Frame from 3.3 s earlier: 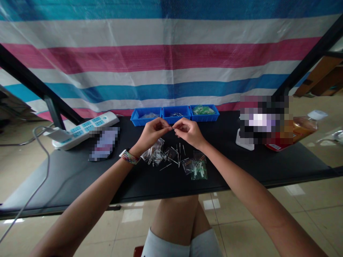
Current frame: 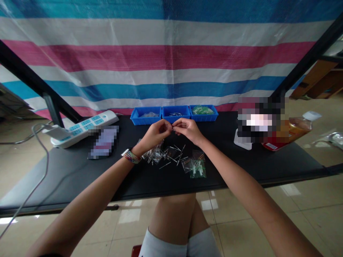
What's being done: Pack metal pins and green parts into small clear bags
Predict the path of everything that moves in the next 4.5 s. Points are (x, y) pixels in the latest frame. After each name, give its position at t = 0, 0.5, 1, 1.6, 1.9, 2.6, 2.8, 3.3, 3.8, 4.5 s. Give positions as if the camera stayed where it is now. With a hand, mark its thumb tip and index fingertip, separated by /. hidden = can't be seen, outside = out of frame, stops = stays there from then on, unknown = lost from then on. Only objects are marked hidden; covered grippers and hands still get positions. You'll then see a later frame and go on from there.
metal pin: (172, 128) (171, 126) (173, 125) (172, 124) (172, 123) (172, 124) (173, 125) (183, 111) hidden hidden
metal pin: hidden hidden hidden hidden hidden hidden hidden hidden (175, 144) (172, 127)
left hand: (173, 131)/(171, 130) (172, 127)/(170, 123) (172, 127)/(171, 121) (169, 121)/(166, 128) (170, 122)/(167, 127) (168, 125)/(167, 129) (168, 125)/(168, 130) (172, 146)/(176, 143) (172, 145)/(173, 146) (173, 133)/(177, 121)
right hand: (172, 129)/(173, 127) (168, 131)/(172, 126) (172, 126)/(175, 127) (174, 124)/(178, 123) (176, 122)/(178, 125) (176, 124)/(178, 123) (176, 124)/(179, 123) (185, 113)/(186, 113) (185, 121)/(180, 122) (171, 125)/(173, 128)

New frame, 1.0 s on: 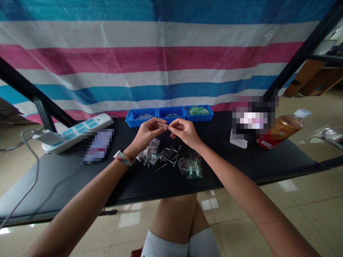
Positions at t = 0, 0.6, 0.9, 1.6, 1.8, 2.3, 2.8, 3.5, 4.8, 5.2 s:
metal pin: (168, 127) (168, 125) (168, 124) (168, 126) (169, 127) (179, 113) hidden hidden hidden hidden
metal pin: hidden hidden hidden hidden hidden hidden (172, 146) (168, 129) (167, 126) (169, 125)
left hand: (168, 129)/(166, 123) (164, 123)/(162, 129) (165, 124)/(163, 129) (164, 127)/(163, 131) (164, 126)/(164, 132) (168, 147)/(172, 145) (168, 147)/(169, 148) (169, 134)/(173, 123) (165, 123)/(166, 133) (166, 126)/(163, 130)
right hand: (167, 127)/(171, 129) (170, 126)/(174, 125) (171, 123)/(173, 127) (172, 125)/(174, 125) (172, 125)/(175, 125) (181, 114)/(181, 115) (180, 122)/(176, 123) (167, 127)/(169, 129) (170, 126)/(172, 127) (172, 122)/(174, 127)

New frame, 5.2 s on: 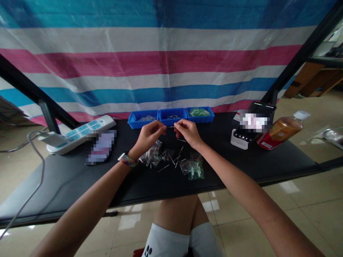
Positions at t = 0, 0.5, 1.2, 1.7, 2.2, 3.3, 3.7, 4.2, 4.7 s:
metal pin: (181, 141) (181, 141) (181, 141) (178, 141) (176, 141) (170, 133) (167, 131) stops
left hand: (167, 128)/(165, 131) (166, 125)/(165, 135) (174, 143)/(177, 142) (173, 143)/(175, 143) (166, 134)/(170, 135) (169, 132)/(167, 134) (166, 126)/(163, 136) (169, 130)/(167, 133) (168, 127)/(167, 135)
right hand: (173, 124)/(175, 129) (172, 128)/(175, 127) (186, 116)/(184, 117) (174, 135)/(174, 136) (183, 139)/(176, 140) (171, 133)/(176, 130) (170, 134)/(175, 131) (172, 127)/(175, 131) (174, 129)/(177, 128)

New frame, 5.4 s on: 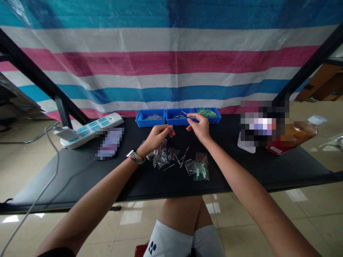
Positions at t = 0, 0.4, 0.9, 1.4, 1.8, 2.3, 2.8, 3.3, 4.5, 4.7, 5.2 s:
metal pin: (187, 151) (187, 151) (181, 138) (179, 130) (177, 128) (178, 128) (178, 130) (177, 130) hidden hidden hidden
small clear bag: hidden hidden hidden hidden hidden hidden hidden hidden (167, 140) (173, 134) (173, 129)
left hand: (174, 126)/(174, 136) (174, 127)/(174, 136) (176, 130)/(176, 135) (176, 131)/(175, 131) (174, 126)/(172, 133) (173, 129)/(173, 132) (174, 129)/(172, 134) (173, 126)/(171, 133) (166, 122)/(168, 130) (173, 128)/(173, 130) (174, 129)/(172, 126)
right hand: (187, 117)/(187, 117) (189, 142)/(186, 142) (186, 139)/(186, 139) (181, 129)/(183, 131) (179, 129)/(183, 129) (181, 126)/(184, 129) (180, 130)/(184, 130) (180, 131)/(184, 131) (170, 139)/(168, 141) (175, 130)/(174, 132) (176, 129)/(177, 129)

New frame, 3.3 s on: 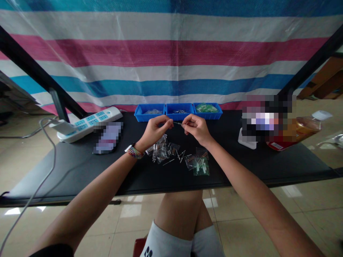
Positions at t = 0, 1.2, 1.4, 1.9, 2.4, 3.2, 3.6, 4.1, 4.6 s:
small clear bag: hidden (167, 135) (173, 129) (174, 123) (175, 123) (157, 110) (153, 112) hidden hidden
small clear bag: hidden hidden hidden (188, 142) (188, 142) (188, 142) (187, 142) (180, 132) (179, 127)
left hand: (174, 120)/(171, 128) (166, 116)/(168, 125) (173, 122)/(173, 125) (174, 123)/(172, 120) (175, 125)/(174, 122) (158, 111)/(153, 106) (146, 108)/(146, 104) (177, 134)/(181, 126) (176, 129)/(178, 127)
right hand: (180, 125)/(184, 125) (170, 133)/(168, 136) (175, 125)/(175, 127) (176, 124)/(177, 123) (179, 121)/(180, 115) (183, 126)/(182, 127) (187, 143)/(187, 137) (177, 128)/(181, 126) (180, 122)/(181, 124)

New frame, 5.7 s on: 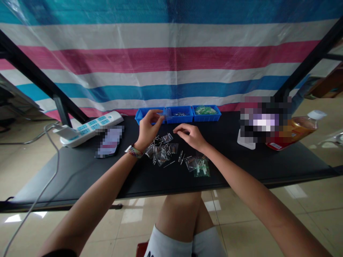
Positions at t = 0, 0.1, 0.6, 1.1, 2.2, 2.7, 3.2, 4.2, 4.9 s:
small clear bag: (166, 114) (157, 112) hidden hidden hidden hidden hidden hidden hidden
small clear bag: (168, 138) (168, 138) (170, 139) (179, 129) (170, 118) (150, 113) hidden hidden hidden
metal pin: hidden hidden hidden hidden (177, 137) hidden hidden (176, 125) (176, 126)
left hand: (164, 117)/(163, 113) (158, 114)/(155, 111) (157, 117)/(155, 114) (176, 129)/(180, 126) (169, 121)/(170, 118) (148, 110)/(147, 110) (160, 119)/(161, 115) (174, 125)/(171, 130) (174, 128)/(172, 129)
right hand: (177, 132)/(173, 132) (175, 138)/(168, 136) (174, 136)/(171, 138) (180, 124)/(180, 122) (183, 124)/(182, 123) (177, 138)/(171, 137) (183, 135)/(178, 138) (179, 127)/(181, 127) (179, 124)/(180, 129)

